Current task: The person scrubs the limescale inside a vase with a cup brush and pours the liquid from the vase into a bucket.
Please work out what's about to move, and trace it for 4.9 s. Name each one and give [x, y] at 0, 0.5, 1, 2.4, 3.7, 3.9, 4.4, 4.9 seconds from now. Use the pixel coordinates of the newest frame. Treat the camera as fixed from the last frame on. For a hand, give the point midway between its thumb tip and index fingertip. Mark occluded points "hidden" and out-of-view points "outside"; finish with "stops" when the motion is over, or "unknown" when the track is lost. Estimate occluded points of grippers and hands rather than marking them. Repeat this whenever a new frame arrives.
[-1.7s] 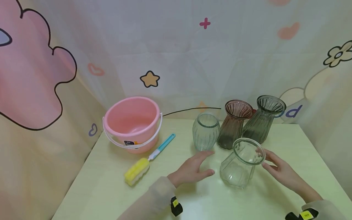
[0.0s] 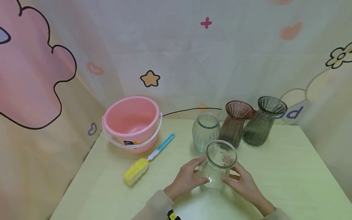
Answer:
clear flared glass vase: [217, 166] [199, 168] [197, 168] stops
yellow sponge cup brush with blue handle: [149, 159] [149, 159] [149, 159] [149, 158] [150, 158] [146, 157] [165, 126] [189, 120]
left hand: [207, 164] [191, 166] [189, 166] [174, 135] [179, 136] [175, 127] [169, 94] [183, 73]
right hand: [221, 164] [204, 165] [203, 165] stops

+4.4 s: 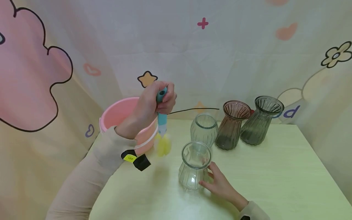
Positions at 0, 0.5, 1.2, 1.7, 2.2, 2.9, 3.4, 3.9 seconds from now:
yellow sponge cup brush with blue handle: [162, 127] [186, 120] [195, 148] [195, 162] [196, 158] [196, 148] [195, 161] [194, 161]
left hand: [166, 95] [180, 73] [194, 113] [196, 132] [197, 127] [195, 116] [193, 130] [191, 132]

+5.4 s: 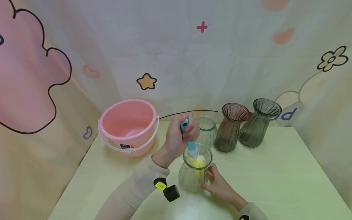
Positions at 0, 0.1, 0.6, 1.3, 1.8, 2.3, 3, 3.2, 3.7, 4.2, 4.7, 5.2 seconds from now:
yellow sponge cup brush with blue handle: [194, 154] [195, 156] [196, 164] [194, 146] [193, 157] [192, 163] [194, 156] [192, 147] [192, 150] [194, 162] [194, 156] [193, 147]
left hand: [187, 125] [189, 128] [195, 134] [192, 112] [189, 128] [190, 134] [192, 126] [188, 114] [187, 118] [190, 132] [192, 126] [189, 115]

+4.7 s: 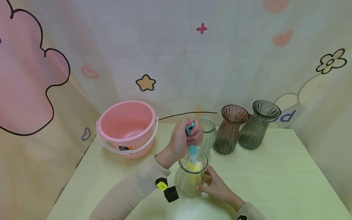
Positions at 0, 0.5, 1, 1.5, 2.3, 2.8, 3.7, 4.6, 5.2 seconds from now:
yellow sponge cup brush with blue handle: [194, 158] [192, 150] [191, 164] [191, 166] [191, 147] [192, 152] [193, 165] [190, 150] [194, 165]
left hand: [192, 128] [189, 118] [187, 134] [187, 137] [185, 112] [188, 120] [191, 136] [182, 116] [193, 135]

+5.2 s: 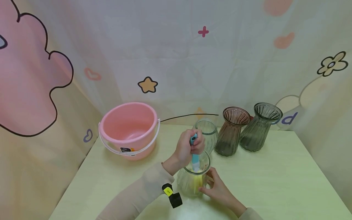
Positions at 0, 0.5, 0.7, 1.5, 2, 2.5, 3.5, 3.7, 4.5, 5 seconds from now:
yellow sponge cup brush with blue handle: [196, 166] [196, 167] [196, 166] [194, 154] [196, 166] [197, 168] [196, 156] [196, 160] [195, 169] [198, 163]
left hand: [195, 137] [193, 137] [195, 136] [187, 123] [191, 136] [193, 139] [192, 124] [192, 131] [191, 139] [195, 133]

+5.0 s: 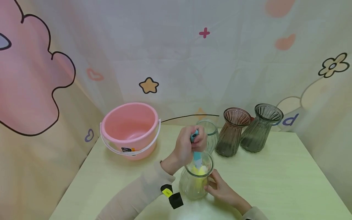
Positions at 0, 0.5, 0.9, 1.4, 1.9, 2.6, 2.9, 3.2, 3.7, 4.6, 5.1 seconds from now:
yellow sponge cup brush with blue handle: [198, 164] [197, 156] [198, 167] [199, 170] [197, 163] [195, 154] [194, 157] [197, 168] [198, 168] [195, 153] [198, 168]
left hand: [195, 133] [194, 125] [196, 137] [196, 141] [194, 134] [188, 123] [186, 129] [192, 139] [194, 140] [189, 122] [195, 140]

